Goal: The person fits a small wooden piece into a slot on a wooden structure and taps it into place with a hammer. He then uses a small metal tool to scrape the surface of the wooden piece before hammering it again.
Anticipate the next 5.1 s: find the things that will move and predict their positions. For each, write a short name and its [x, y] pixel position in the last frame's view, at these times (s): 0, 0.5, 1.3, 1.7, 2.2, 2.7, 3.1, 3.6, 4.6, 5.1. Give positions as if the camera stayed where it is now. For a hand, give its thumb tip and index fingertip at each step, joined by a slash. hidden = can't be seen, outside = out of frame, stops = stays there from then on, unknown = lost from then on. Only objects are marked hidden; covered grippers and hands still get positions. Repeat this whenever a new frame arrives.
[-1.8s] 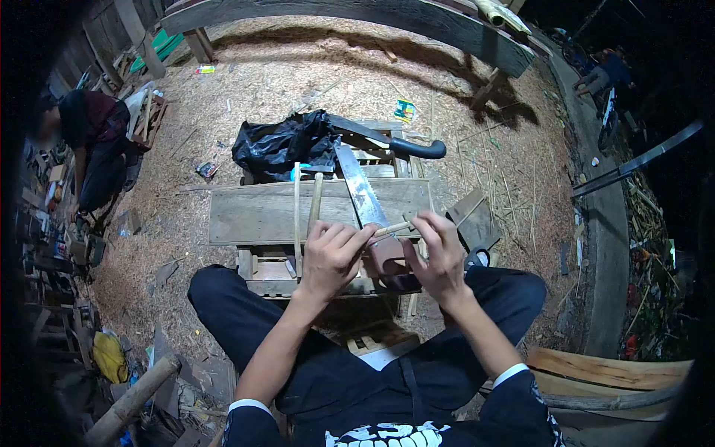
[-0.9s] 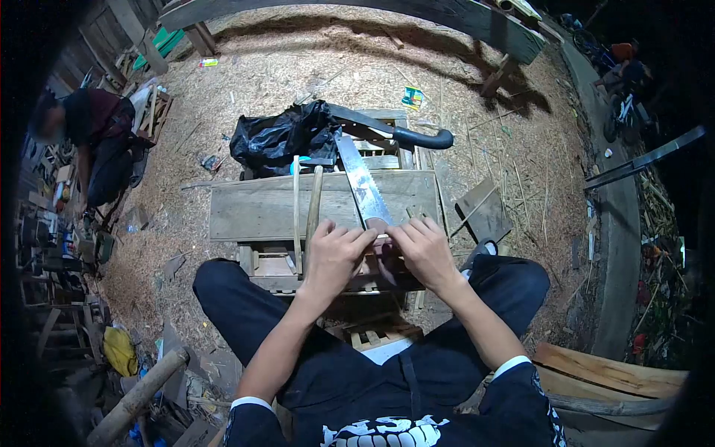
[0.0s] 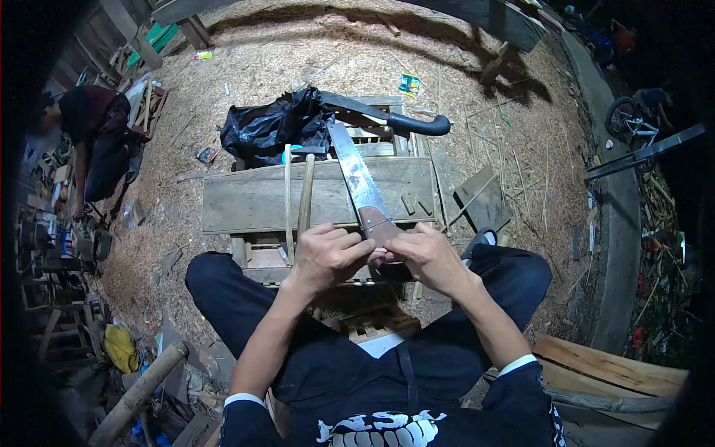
short thin bamboo stick: [374, 250] [382, 261] [373, 249] [379, 267] [384, 243] [370, 233] [371, 231] [366, 249] [380, 240] [375, 232]
left hand: [369, 251]/[367, 242] [376, 258]/[376, 250] [361, 255]/[367, 239] [363, 264]/[374, 255] [372, 251]/[381, 233] [366, 240]/[364, 228] [368, 239]/[366, 229] [365, 250]/[363, 241] [374, 246]/[373, 232] [363, 243]/[371, 225]
right hand: [402, 254]/[388, 246] [402, 265]/[395, 258] [386, 254]/[389, 248] [388, 276]/[395, 269] [402, 246]/[400, 237] [379, 237]/[382, 226] [382, 235]/[384, 224] [384, 250]/[379, 242] [401, 241]/[399, 227] [393, 238]/[393, 226]

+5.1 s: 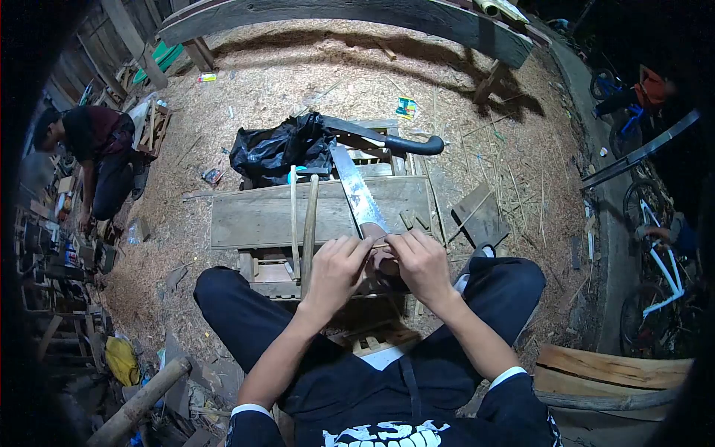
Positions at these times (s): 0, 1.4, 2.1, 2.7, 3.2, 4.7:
short thin bamboo stick: [375, 245] [370, 219] [363, 241] [364, 257] [369, 264] [384, 223]
small bamboo peg: hidden hidden [393, 230] [393, 250] [394, 244] [396, 227]
left hand: [365, 255]/[372, 238] [361, 233]/[364, 209] [362, 245]/[367, 222] [366, 254]/[381, 239] [379, 260]/[381, 245] [387, 224]/[386, 214]
right hand: [392, 250]/[393, 239] [373, 227]/[374, 220] [389, 231]/[393, 221] [387, 252]/[391, 237] [402, 242]/[401, 234] [403, 229]/[407, 225]

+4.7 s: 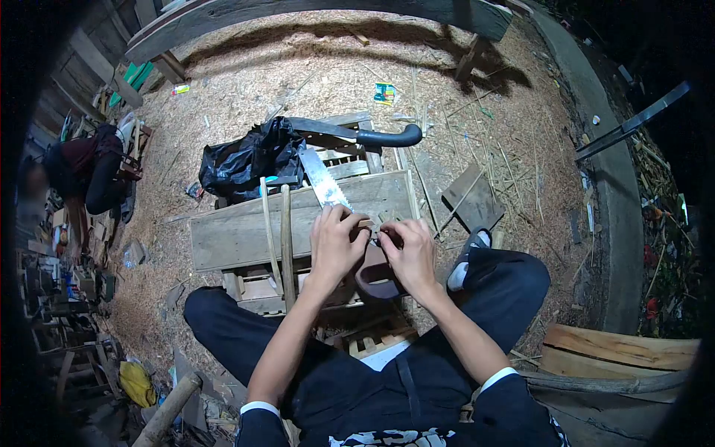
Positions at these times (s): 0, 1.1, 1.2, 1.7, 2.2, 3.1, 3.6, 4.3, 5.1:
short thin bamboo stick: [362, 228] [368, 233] [367, 232] [367, 232] [367, 231] [364, 233] [365, 233] [366, 232] [309, 247]
left hand: [365, 228]/[363, 218] [372, 238]/[371, 220] [372, 238]/[371, 219] [373, 238]/[372, 219] [371, 235]/[372, 217] [366, 236]/[369, 219] [367, 233]/[371, 217] [371, 239]/[372, 216] [314, 249]/[309, 213]
right hand: [383, 233]/[386, 228] [383, 235]/[385, 222] [383, 235]/[385, 221] [387, 228]/[392, 215] [386, 231]/[390, 217] [380, 232]/[387, 213] [392, 234]/[402, 198] [407, 231]/[416, 198] [381, 241]/[379, 225]

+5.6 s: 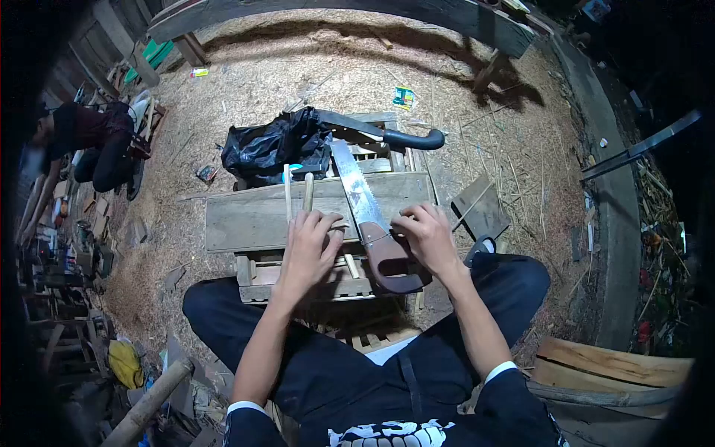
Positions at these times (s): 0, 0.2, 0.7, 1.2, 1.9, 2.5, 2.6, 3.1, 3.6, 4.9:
short thin bamboo stick: [338, 226] [340, 231] [371, 256] [364, 251] [359, 253] [359, 260] [356, 257] [291, 218] hidden hidden
small bamboo peg: [394, 226] [393, 228] [396, 239] [389, 234] [388, 234] [379, 240] [374, 241] [328, 229] stops
hand saw with brown handle: [369, 218] [369, 218] [369, 218] [369, 218] [369, 218] [369, 218] [369, 218] [369, 218] [364, 218] [364, 172]
left hand: [338, 232]/[338, 216] [344, 235]/[345, 218] [388, 248]/[390, 235] [379, 237]/[382, 226] [377, 237]/[378, 227] [376, 250]/[373, 245] [371, 252]/[364, 244] [283, 219]/[280, 211] [308, 248]/[293, 203] [262, 181]/[259, 179]
right hand: [401, 227]/[394, 217] [402, 226]/[400, 219] [406, 238]/[400, 232] [400, 232]/[396, 231] [401, 234]/[395, 233] [387, 241]/[385, 233] [379, 241]/[380, 236] [331, 229]/[332, 221] [371, 274]/[381, 217] [274, 159]/[277, 156]

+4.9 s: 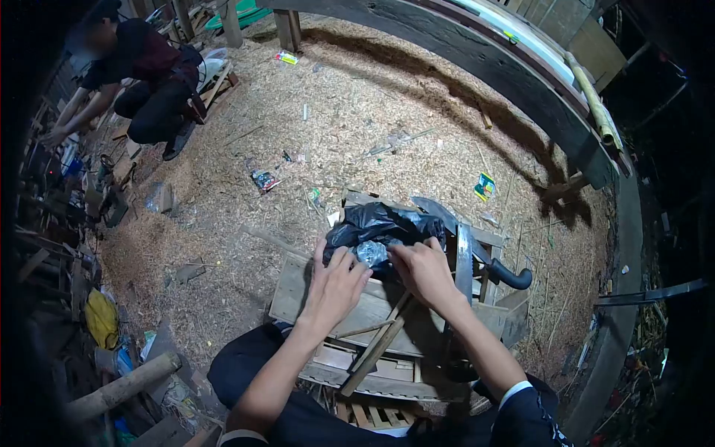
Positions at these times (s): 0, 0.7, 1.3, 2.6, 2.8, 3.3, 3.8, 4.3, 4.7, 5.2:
hammer with wooden handle: [382, 337] [382, 337] [382, 337] [433, 346] [470, 358] [508, 373] [496, 407] [492, 405] [501, 408] [495, 407]
left hand: [369, 274]/[363, 265] [371, 270]/[362, 262] [376, 262]/[375, 252] [419, 289]/[417, 284] [432, 314]/[433, 306] [468, 397]/[470, 392] [467, 386]/[469, 383] stops
right hand: [392, 256]/[394, 252] [381, 247]/[380, 241] [389, 261]/[386, 252] [465, 313]/[468, 300] [499, 322]/[503, 303] [495, 377]/[518, 350] [493, 393]/[499, 383] [484, 391]/[492, 380] [495, 396]/[505, 386] [485, 393]/[496, 384]

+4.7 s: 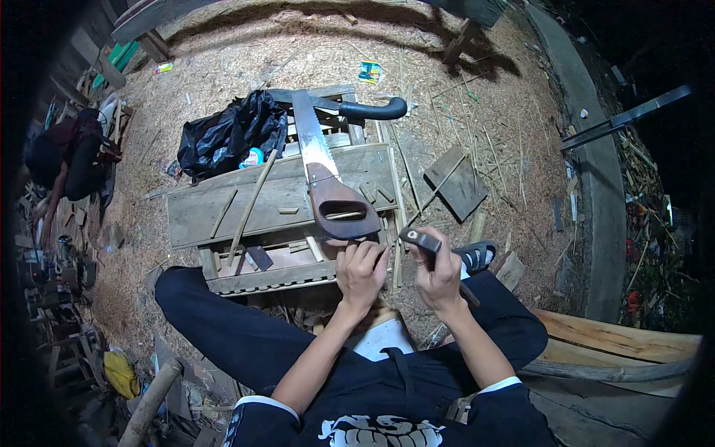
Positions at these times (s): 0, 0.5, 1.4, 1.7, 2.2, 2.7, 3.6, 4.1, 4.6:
hammer with wooden handle: [439, 263] [437, 266] [431, 270] [432, 274] [431, 272] [431, 272] [431, 273] [431, 272] [422, 268]
right hand: [407, 243]/[414, 225] [401, 246]/[410, 230] [401, 248]/[410, 231] [403, 248]/[413, 231] [400, 249]/[407, 233] [400, 247]/[409, 232] [400, 251]/[409, 235] [401, 249]/[408, 234] [395, 264]/[408, 229]

